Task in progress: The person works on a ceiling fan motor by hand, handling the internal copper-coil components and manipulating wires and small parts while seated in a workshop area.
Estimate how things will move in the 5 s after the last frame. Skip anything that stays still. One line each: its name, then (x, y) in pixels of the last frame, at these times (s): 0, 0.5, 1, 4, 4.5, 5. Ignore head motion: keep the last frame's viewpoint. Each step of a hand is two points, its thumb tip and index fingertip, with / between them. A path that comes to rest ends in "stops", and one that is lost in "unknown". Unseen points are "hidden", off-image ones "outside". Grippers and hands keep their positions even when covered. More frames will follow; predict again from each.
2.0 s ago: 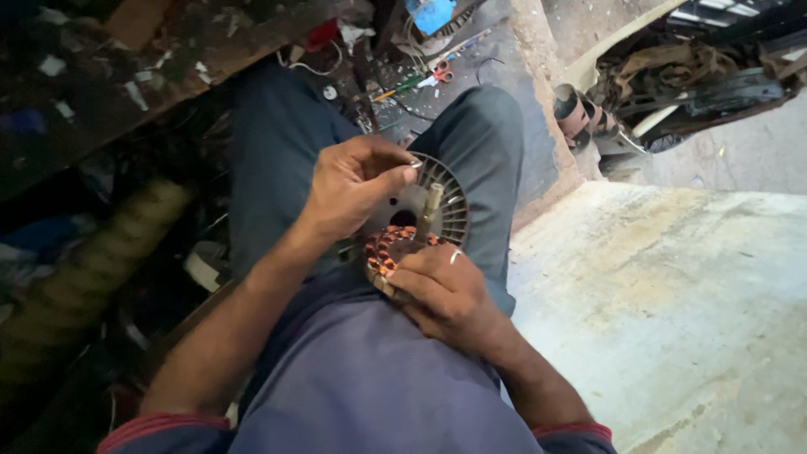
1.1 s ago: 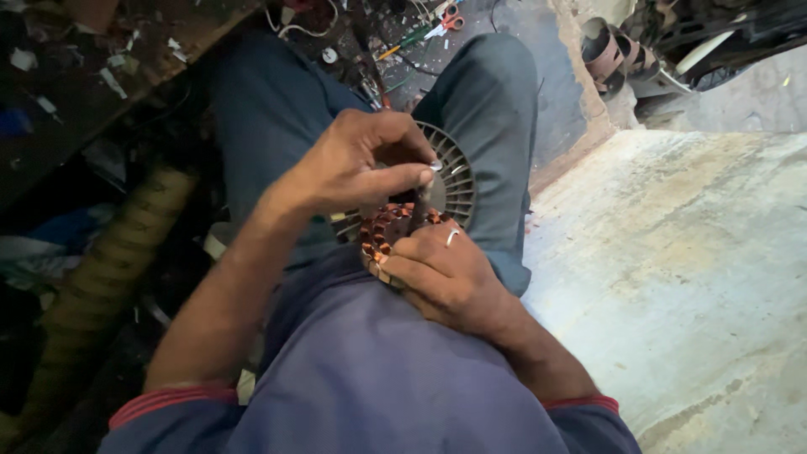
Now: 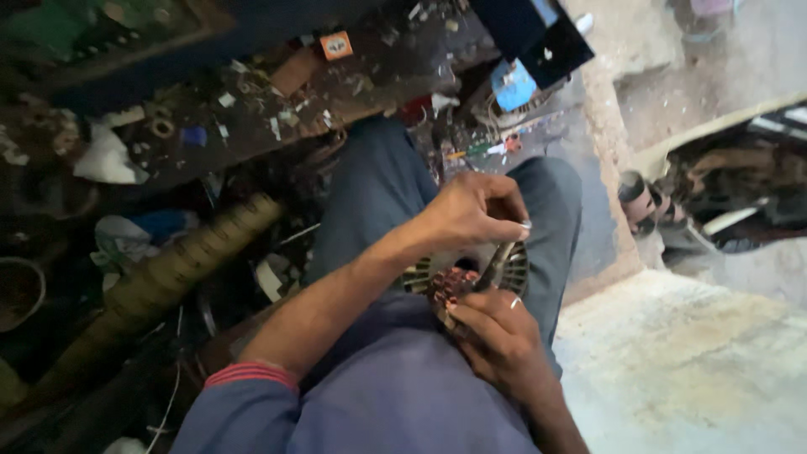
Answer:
right hand: (453, 330)/(454, 308) (457, 322)/(464, 292) (455, 318)/(466, 288) (459, 298)/(480, 274) (458, 302)/(480, 274) (464, 298)/(480, 282)

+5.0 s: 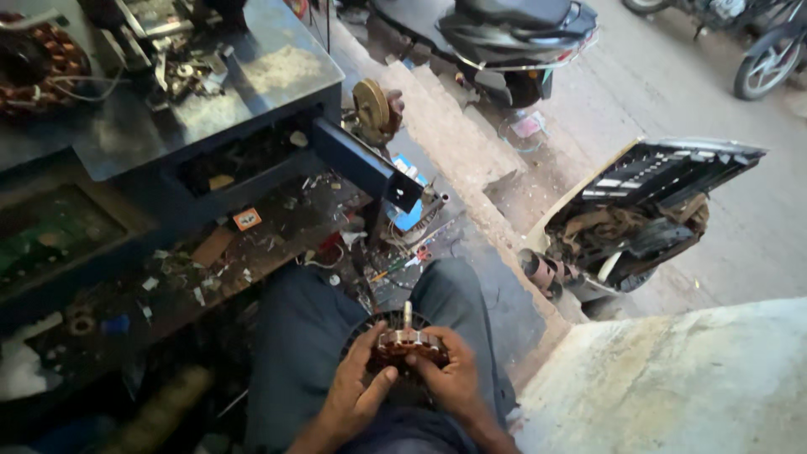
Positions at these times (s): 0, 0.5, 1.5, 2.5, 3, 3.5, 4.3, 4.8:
copper-wound fan stator with shaft: (409, 348) (415, 343) (420, 343) (423, 337) (425, 338) (415, 334) (422, 330) (433, 338)
left hand: (393, 373)/(381, 327) (393, 376)/(379, 328) (402, 362)/(411, 337) (422, 351)/(432, 334) (431, 350)/(435, 332) (392, 350)/(408, 332) (414, 345)/(426, 330) (428, 349)/(441, 331)
right hand: (411, 357)/(420, 338) (413, 353)/(421, 325) (419, 356)/(428, 327) (434, 353)/(446, 325) (434, 356)/(440, 329) (418, 344)/(410, 313) (437, 351)/(444, 317) (441, 351)/(446, 322)

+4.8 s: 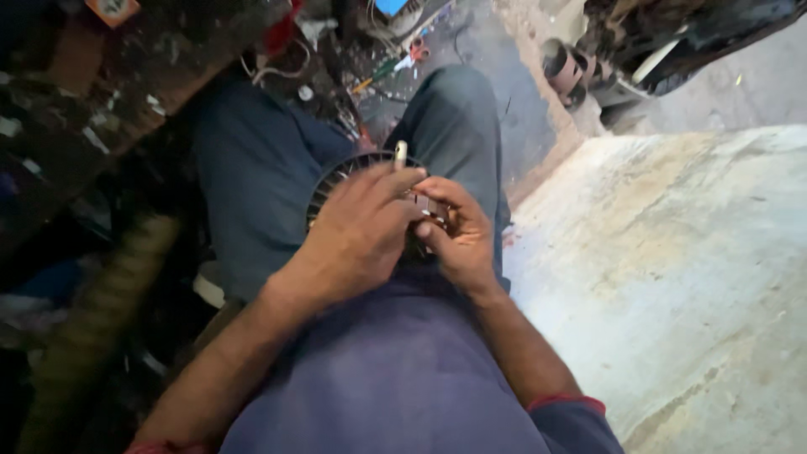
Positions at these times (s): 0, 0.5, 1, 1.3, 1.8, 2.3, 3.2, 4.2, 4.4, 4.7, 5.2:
copper-wound fan stator with shaft: (410, 208) (392, 208) (397, 204) (402, 216) (422, 221) (411, 228) (413, 240) (382, 236) (378, 235) (383, 234) (389, 235)
left hand: (402, 224)/(419, 202) (363, 221)/(369, 199) (373, 218)/(395, 203) (381, 231)/(394, 217) (401, 244)/(434, 223) (384, 240)/(407, 225) (399, 248)/(414, 226) (359, 258)/(367, 220) (357, 259)/(368, 225) (362, 262)/(381, 231) (370, 245)/(390, 220)
right hand: (421, 222)/(429, 187) (397, 226)/(404, 182) (415, 220)/(413, 196) (411, 228)/(413, 206) (421, 237)/(442, 210) (405, 240)/(412, 208) (401, 242)/(407, 209) (385, 232)/(385, 205) (379, 241)/(379, 212) (382, 236)/(379, 211) (385, 236)/(395, 210)

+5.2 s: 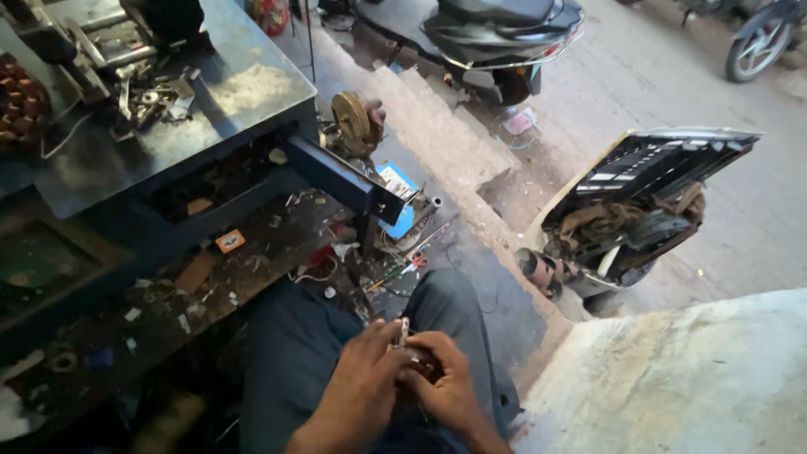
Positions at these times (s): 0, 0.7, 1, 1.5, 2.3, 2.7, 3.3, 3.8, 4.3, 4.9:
copper-wound fan stator with shaft: (409, 362) (417, 344) (415, 350) (410, 338) (422, 338) (422, 347) (417, 342) (413, 340) (432, 352) (404, 349)
left hand: (394, 370)/(409, 346) (409, 359)/(420, 341) (405, 361)/(411, 344) (387, 356)/(402, 335) (424, 350)/(432, 331) (404, 354)/(420, 331) (391, 351)/(407, 333) (409, 355)/(424, 336) (421, 352)/(423, 332) (264, 232)/(257, 211)
right hand: (404, 366)/(412, 342) (429, 357)/(431, 333) (416, 359)/(426, 331) (414, 351)/(416, 319) (428, 353)/(436, 323) (423, 352)/(425, 323) (426, 353)/(424, 328) (435, 347)/(425, 320) (428, 359)/(433, 319) (447, 347)/(456, 307)

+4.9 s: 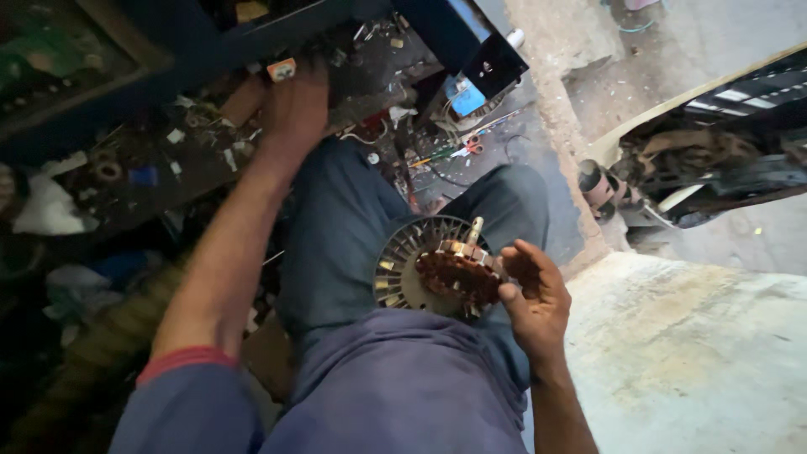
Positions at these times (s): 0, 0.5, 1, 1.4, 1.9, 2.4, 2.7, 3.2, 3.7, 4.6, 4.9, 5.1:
copper-wound fan stator with shaft: (460, 271) (460, 271) (465, 267) (474, 270) (472, 269) (484, 277) (477, 271) (472, 271) (486, 269) (473, 276) (476, 278) (481, 282)
left hand: (320, 101)/(317, 73) (303, 67)/(302, 64) (430, 252)/(439, 241) (464, 270)/(488, 255) (451, 266)/(475, 245) (487, 279)/(498, 265) (474, 269)/(484, 254) (504, 290)/(520, 273) (508, 294)/(526, 275) (465, 257)/(474, 244) (470, 271)/(485, 258) (486, 278)/(501, 266)
right hand: (503, 283)/(523, 245) (512, 277)/(526, 246) (485, 282)/(494, 256) (481, 281)/(490, 256) (482, 281)/(492, 253) (483, 285)/(493, 255) (470, 291)/(489, 260) (466, 285)/(481, 267) (476, 285)/(492, 266) (465, 288)/(478, 273) stops

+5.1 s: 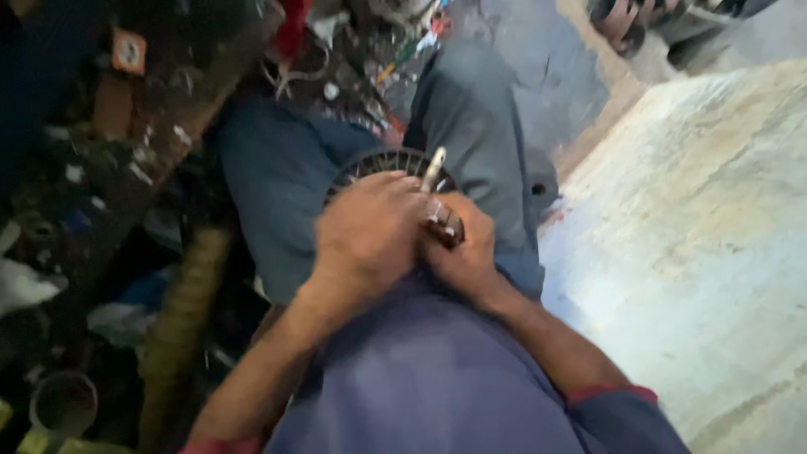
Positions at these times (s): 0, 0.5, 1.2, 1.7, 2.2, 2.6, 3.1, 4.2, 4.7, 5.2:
copper-wound fan stator with shaft: (426, 212) (422, 207) (417, 212) (423, 209) (426, 204) (433, 207) (427, 210) (409, 208) (424, 201) (419, 199)
left hand: (407, 214)/(415, 196) (417, 230)/(427, 205) (363, 187)/(363, 179) (415, 214)/(421, 199) (421, 213)/(430, 192) (432, 214)/(440, 197) (419, 204)/(423, 186) (379, 200)/(380, 188) (391, 212)/(395, 188) (421, 223)/(425, 201)
right hand: (412, 230)/(424, 204) (413, 228)/(425, 201) (415, 226)/(428, 210) (420, 212)/(422, 179) (421, 219)/(432, 198) (422, 227)/(436, 199) (421, 227)/(430, 205) (405, 223)/(409, 196) (409, 228)/(421, 192) (412, 218)/(424, 190)

